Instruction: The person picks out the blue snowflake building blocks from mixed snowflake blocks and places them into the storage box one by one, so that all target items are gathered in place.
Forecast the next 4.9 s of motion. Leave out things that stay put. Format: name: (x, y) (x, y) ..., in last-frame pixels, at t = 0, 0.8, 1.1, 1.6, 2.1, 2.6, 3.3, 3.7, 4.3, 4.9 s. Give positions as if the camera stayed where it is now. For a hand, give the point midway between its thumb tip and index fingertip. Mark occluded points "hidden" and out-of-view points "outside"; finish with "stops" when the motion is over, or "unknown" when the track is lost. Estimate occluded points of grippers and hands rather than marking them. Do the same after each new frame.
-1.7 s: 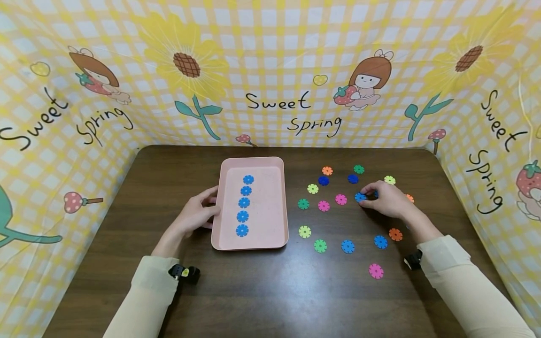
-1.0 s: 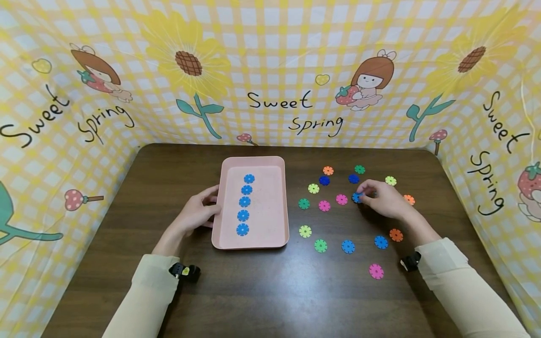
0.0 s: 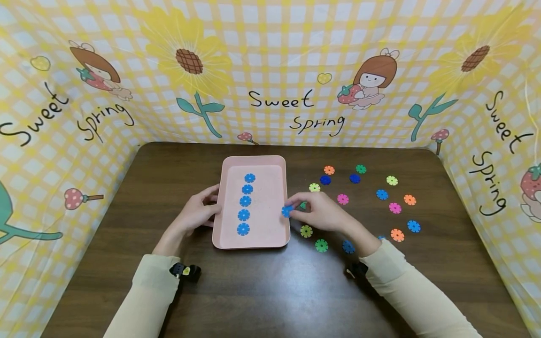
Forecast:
blue snowflake block: (287, 211) (270, 228) stops
blue snowflake block: (348, 247) (348, 247) (348, 247) (348, 247) (348, 247) (348, 247) (348, 245) (348, 244) (331, 230) (293, 210)
right hand: (279, 211) (263, 226) (278, 216) (320, 221) (340, 239) (337, 247) (337, 245) (337, 244) (321, 228) (283, 209)

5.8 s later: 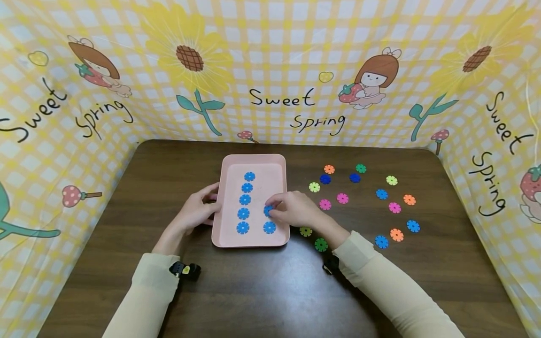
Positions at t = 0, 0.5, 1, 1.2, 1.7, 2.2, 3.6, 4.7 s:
blue snowflake block: (382, 242) (382, 242) (382, 242) (382, 242) (382, 242) (381, 239) (345, 216) (272, 199)
right hand: (259, 209) (278, 200) (332, 205) (352, 211) (366, 235) (367, 238) (334, 214) (264, 197)

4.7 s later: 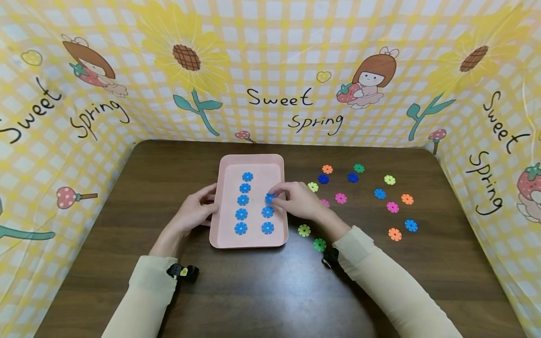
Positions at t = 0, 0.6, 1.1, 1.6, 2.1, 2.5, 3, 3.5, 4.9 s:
blue snowflake block: (380, 193) (380, 193) (380, 193) (380, 193) (380, 193) (380, 193) (379, 194) (377, 195) (290, 179)
right hand: (262, 198) (258, 198) (279, 187) (338, 182) (368, 187) (369, 192) (369, 193) (368, 191) (281, 179)

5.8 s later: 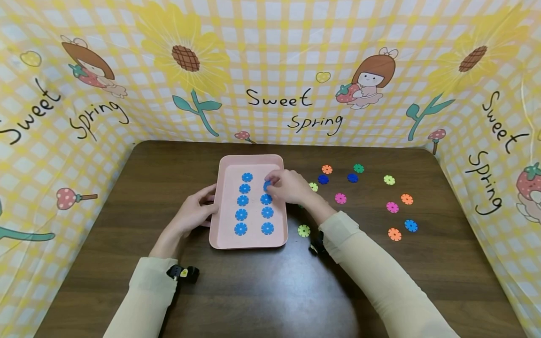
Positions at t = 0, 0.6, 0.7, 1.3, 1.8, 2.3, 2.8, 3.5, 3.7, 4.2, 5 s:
blue snowflake block: (411, 225) (411, 225) (411, 225) (411, 225) (411, 225) (411, 225) (411, 224) (413, 223) (413, 221) (401, 211) (326, 183)
right hand: (258, 185) (265, 180) (267, 180) (320, 181) (374, 194) (394, 213) (394, 222) (400, 223) (399, 220) (388, 206) (316, 183)

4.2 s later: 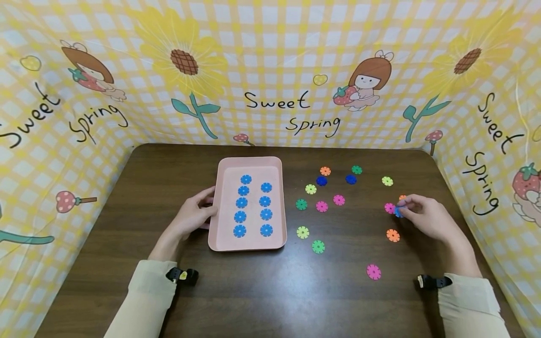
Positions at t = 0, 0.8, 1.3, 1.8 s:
blue snowflake block: (399, 211) (323, 185) (283, 174) (269, 175)
right hand: (386, 207) (314, 184) (274, 173) (259, 174)

